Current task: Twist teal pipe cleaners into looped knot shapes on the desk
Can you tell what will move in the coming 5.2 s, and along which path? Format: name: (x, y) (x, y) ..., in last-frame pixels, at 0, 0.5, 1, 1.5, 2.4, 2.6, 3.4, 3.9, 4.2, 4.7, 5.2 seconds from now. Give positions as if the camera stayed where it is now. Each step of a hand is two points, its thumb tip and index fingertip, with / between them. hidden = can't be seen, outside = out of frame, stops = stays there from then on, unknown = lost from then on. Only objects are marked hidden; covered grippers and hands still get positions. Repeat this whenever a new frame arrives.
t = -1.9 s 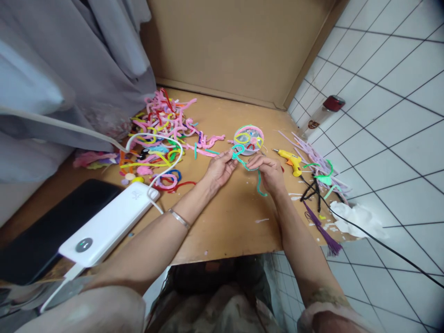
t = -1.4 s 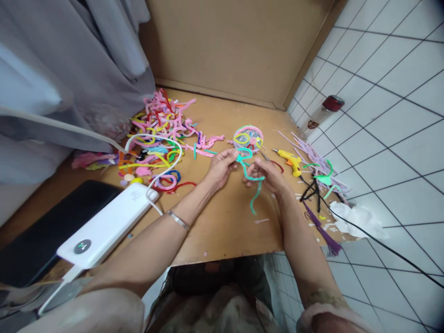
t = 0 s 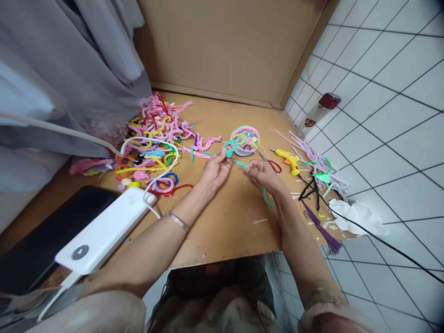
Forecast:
looped teal pipe cleaner: (237, 162) (245, 163) (239, 167) (242, 165) (241, 168) (240, 165) (236, 165) (234, 170) (238, 172) (244, 175) (240, 167)
left hand: (232, 152)/(228, 153) (240, 157)/(235, 160) (235, 166)/(236, 164) (240, 163)/(242, 166) (237, 162)/(239, 169) (238, 161)/(241, 166) (230, 151)/(227, 157) (220, 150)/(217, 154) (226, 151)/(220, 159) (240, 159)/(239, 165) (232, 167)/(233, 165)
right hand: (240, 170)/(247, 172) (249, 159)/(250, 160) (251, 157)/(246, 159) (245, 161)/(243, 160) (242, 162)/(240, 163) (244, 161)/(240, 163) (241, 167)/(237, 161) (251, 195)/(254, 204) (262, 214)/(256, 217) (252, 174)/(253, 163) (248, 155)/(247, 162)

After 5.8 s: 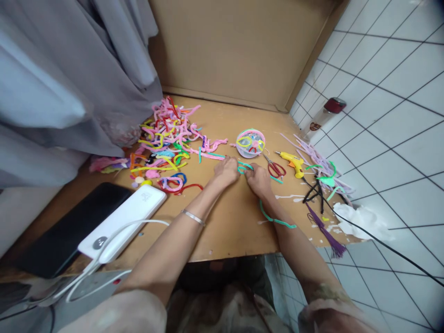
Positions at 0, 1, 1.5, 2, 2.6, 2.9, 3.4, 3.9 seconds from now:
looped teal pipe cleaner: (245, 167) (247, 169) (246, 169) (246, 166) (245, 164) (246, 161) (249, 158) (250, 159)
left hand: (237, 173)/(238, 168) (241, 177)/(240, 168) (234, 180)/(233, 176) (231, 155)/(235, 161) (244, 162)/(238, 165) (244, 158)/(237, 161) (250, 162)/(244, 159) (250, 161)/(245, 161)

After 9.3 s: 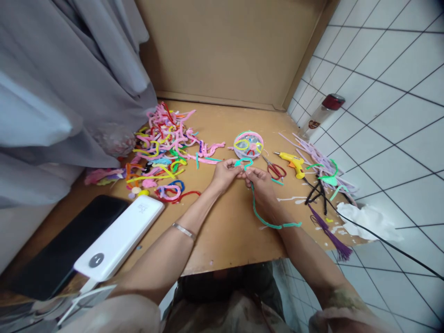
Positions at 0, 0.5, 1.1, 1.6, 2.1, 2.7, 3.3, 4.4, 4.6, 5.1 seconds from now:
looped teal pipe cleaner: (245, 165) (246, 165) (248, 165) (246, 162) (246, 162) (240, 167) (253, 175) (252, 172) (252, 170) (248, 166)
left hand: (248, 168)/(243, 169) (250, 167)/(244, 169) (252, 168)/(246, 170) (248, 167)/(244, 170) (247, 167)/(243, 172) (238, 164)/(235, 169) (253, 187)/(248, 190) (256, 179)/(249, 183) (255, 177)/(248, 181) (253, 172)/(247, 177)
right hand: (245, 171)/(244, 176) (246, 170)/(244, 175) (247, 171)/(249, 175) (246, 169)/(244, 173) (247, 171)/(240, 172) (242, 178)/(234, 176) (254, 165)/(251, 169) (252, 169)/(248, 170) (251, 170)/(245, 170) (247, 170)/(244, 169)

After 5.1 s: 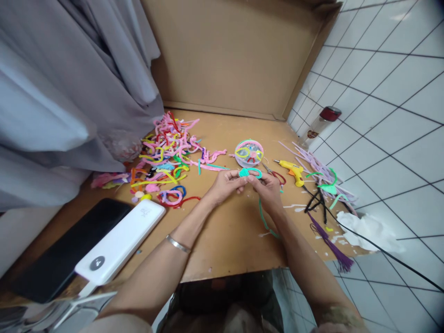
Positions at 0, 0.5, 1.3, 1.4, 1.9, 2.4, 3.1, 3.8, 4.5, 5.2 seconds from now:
looped teal pipe cleaner: (248, 173) (252, 173) (249, 175) (247, 174) (247, 175) (242, 168) (236, 171) (251, 185) (246, 172) (250, 175)
left hand: (253, 179)/(247, 184) (248, 173)/(247, 173) (246, 171)/(243, 177) (245, 170)/(241, 176) (246, 170)/(241, 176) (246, 171)/(240, 176) (238, 171)/(233, 179) (256, 191)/(251, 194) (251, 176)/(247, 182) (248, 172)/(251, 179)

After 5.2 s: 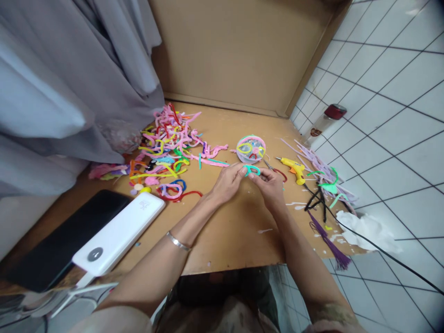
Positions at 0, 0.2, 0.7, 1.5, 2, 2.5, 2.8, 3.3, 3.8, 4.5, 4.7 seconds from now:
looped teal pipe cleaner: (252, 171) (252, 170) (249, 169) (252, 170) (251, 171) (246, 171) (250, 172) (246, 168) (245, 167) (241, 170) (243, 180)
left hand: (250, 168)/(253, 175) (249, 168)/(255, 174) (250, 170)/(253, 170) (251, 171)/(254, 171) (250, 168)/(250, 173) (247, 164)/(241, 175) (251, 167)/(246, 177) (252, 168)/(243, 178) (250, 169)/(244, 176) (243, 173)/(237, 179) (245, 184)/(240, 189)

